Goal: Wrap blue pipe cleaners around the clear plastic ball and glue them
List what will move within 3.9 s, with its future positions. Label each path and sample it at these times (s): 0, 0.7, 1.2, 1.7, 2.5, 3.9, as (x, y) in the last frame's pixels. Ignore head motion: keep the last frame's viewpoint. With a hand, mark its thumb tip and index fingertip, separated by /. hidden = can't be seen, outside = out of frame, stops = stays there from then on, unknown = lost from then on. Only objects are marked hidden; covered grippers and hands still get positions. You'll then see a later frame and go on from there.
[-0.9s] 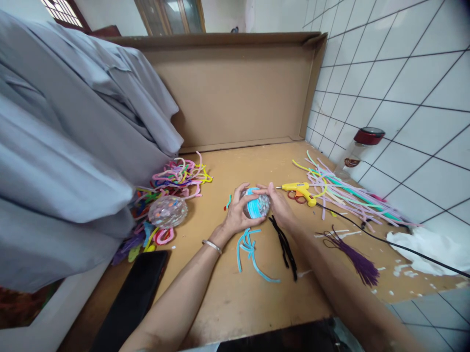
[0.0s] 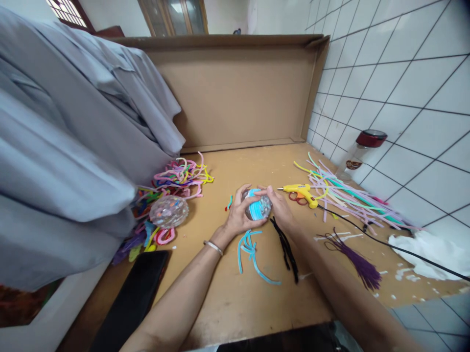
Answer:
left hand: (264, 221)/(260, 200) (266, 222)/(263, 202) (265, 222)/(262, 201) (265, 223)/(263, 202) (266, 222)/(264, 202) (263, 211)/(256, 192)
right hand: (268, 186)/(254, 191) (269, 186)/(253, 193) (277, 181)/(258, 187) (270, 185)/(252, 193) (269, 185)/(252, 191) (261, 197)/(257, 202)

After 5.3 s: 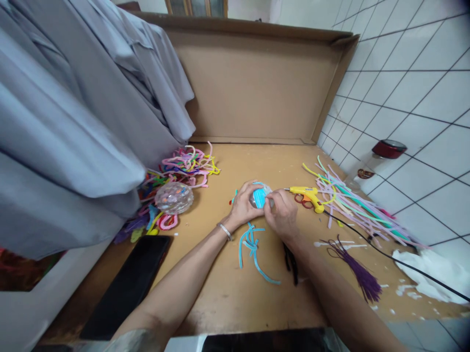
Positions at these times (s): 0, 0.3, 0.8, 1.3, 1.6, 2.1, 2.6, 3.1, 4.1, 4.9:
clear plastic ball wrapped with blue pipe cleaners: (259, 198) (260, 198) (264, 204) (269, 206) (267, 205) (264, 203) (258, 196) (255, 197) (263, 198) (260, 201)
left hand: (267, 208)/(263, 189) (266, 207)/(264, 189) (270, 219)/(269, 201) (270, 224)/(273, 214) (269, 221)/(270, 207) (269, 218)/(267, 198) (252, 193)/(250, 182) (242, 183)/(253, 184) (266, 210)/(259, 184) (263, 216)/(265, 189)
right hand: (268, 201)/(264, 200) (260, 203)/(259, 201) (288, 185)/(278, 187) (282, 183)/(264, 191) (280, 186)/(261, 187) (281, 186)/(259, 193) (287, 183)/(267, 180) (267, 203)/(259, 183) (262, 201)/(266, 186) (256, 205)/(262, 187)

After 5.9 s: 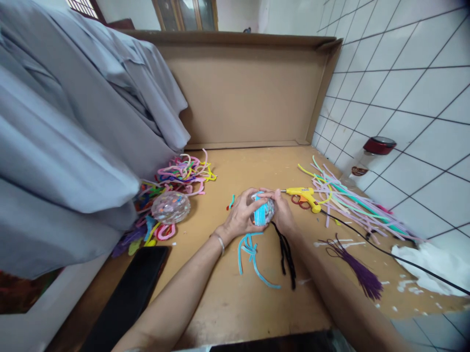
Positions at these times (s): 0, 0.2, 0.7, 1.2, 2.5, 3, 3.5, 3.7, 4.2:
right hand: (277, 190)/(258, 196) (275, 190)/(258, 191) (274, 191)/(256, 197) (268, 197)/(267, 196) (266, 201)/(266, 206) (273, 188)/(258, 194) (274, 189)/(257, 197) (272, 190)/(259, 193) (266, 201)/(267, 205)

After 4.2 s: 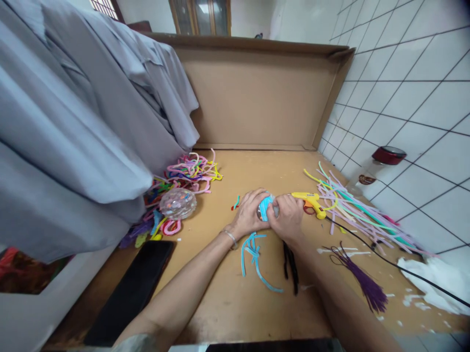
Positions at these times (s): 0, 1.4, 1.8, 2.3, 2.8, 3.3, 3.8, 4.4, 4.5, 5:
yellow hot glue gun: (311, 199) (311, 199) (307, 200) (307, 187) (289, 189) (287, 190) stops
left hand: (272, 220)/(270, 196) (271, 218)/(267, 193) (270, 216)/(264, 192) (268, 213)/(261, 190) stops
right hand: (271, 203)/(272, 207) (298, 192)/(296, 188) (302, 200)/(316, 200) (303, 193)/(312, 190) (292, 194)/(296, 190) (290, 194)/(295, 194) stops

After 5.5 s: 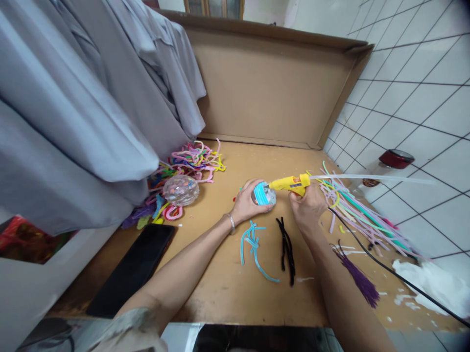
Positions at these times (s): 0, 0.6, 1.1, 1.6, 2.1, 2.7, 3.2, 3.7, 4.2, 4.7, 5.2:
yellow hot glue gun: (294, 183) (294, 183) (294, 182) (293, 183) (293, 183) (294, 183) (304, 182) (308, 188) (308, 192) (308, 195) (311, 197)
right hand: (296, 192)/(298, 192) (297, 192)/(299, 193) (296, 192)/(298, 193) (296, 193)/(299, 193) (296, 193)/(298, 194) (297, 193)/(298, 194) (299, 189)/(305, 186) (302, 192)/(310, 193) (304, 195)/(314, 197) (302, 197)/(317, 197) (308, 200)/(322, 192)

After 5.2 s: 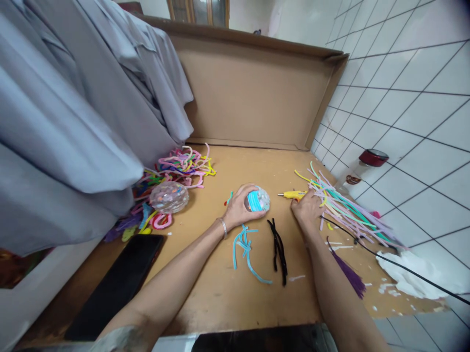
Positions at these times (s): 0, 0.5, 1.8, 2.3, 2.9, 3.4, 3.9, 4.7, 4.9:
right hand: (297, 200)/(310, 191) (270, 194)/(267, 194) (263, 199)/(258, 200) (263, 201)/(257, 200) (262, 201)/(257, 200) (262, 202)/(257, 201) (262, 203)/(257, 200) (266, 200)/(260, 198) (266, 200)/(259, 198)

